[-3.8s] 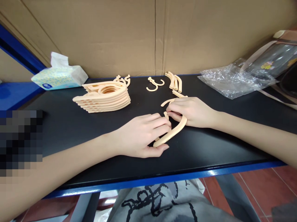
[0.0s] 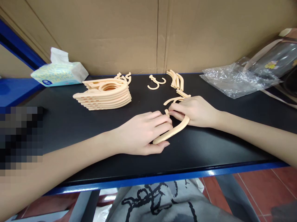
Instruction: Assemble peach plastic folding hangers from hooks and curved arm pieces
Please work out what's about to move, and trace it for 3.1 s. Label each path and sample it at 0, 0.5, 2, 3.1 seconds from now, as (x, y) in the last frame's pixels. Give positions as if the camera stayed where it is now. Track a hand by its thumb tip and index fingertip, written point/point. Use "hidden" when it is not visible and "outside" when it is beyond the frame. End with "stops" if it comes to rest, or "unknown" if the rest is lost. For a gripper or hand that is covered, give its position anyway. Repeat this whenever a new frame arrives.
peach plastic folding hanger: (181, 124) (182, 122) (178, 118) (177, 120)
left hand: (169, 142)/(170, 134) (168, 138)/(172, 133) (162, 130)/(175, 122) (166, 132)/(171, 127)
right hand: (171, 112)/(175, 114) (173, 115)/(179, 116) (171, 132)/(180, 116) (171, 132)/(180, 117)

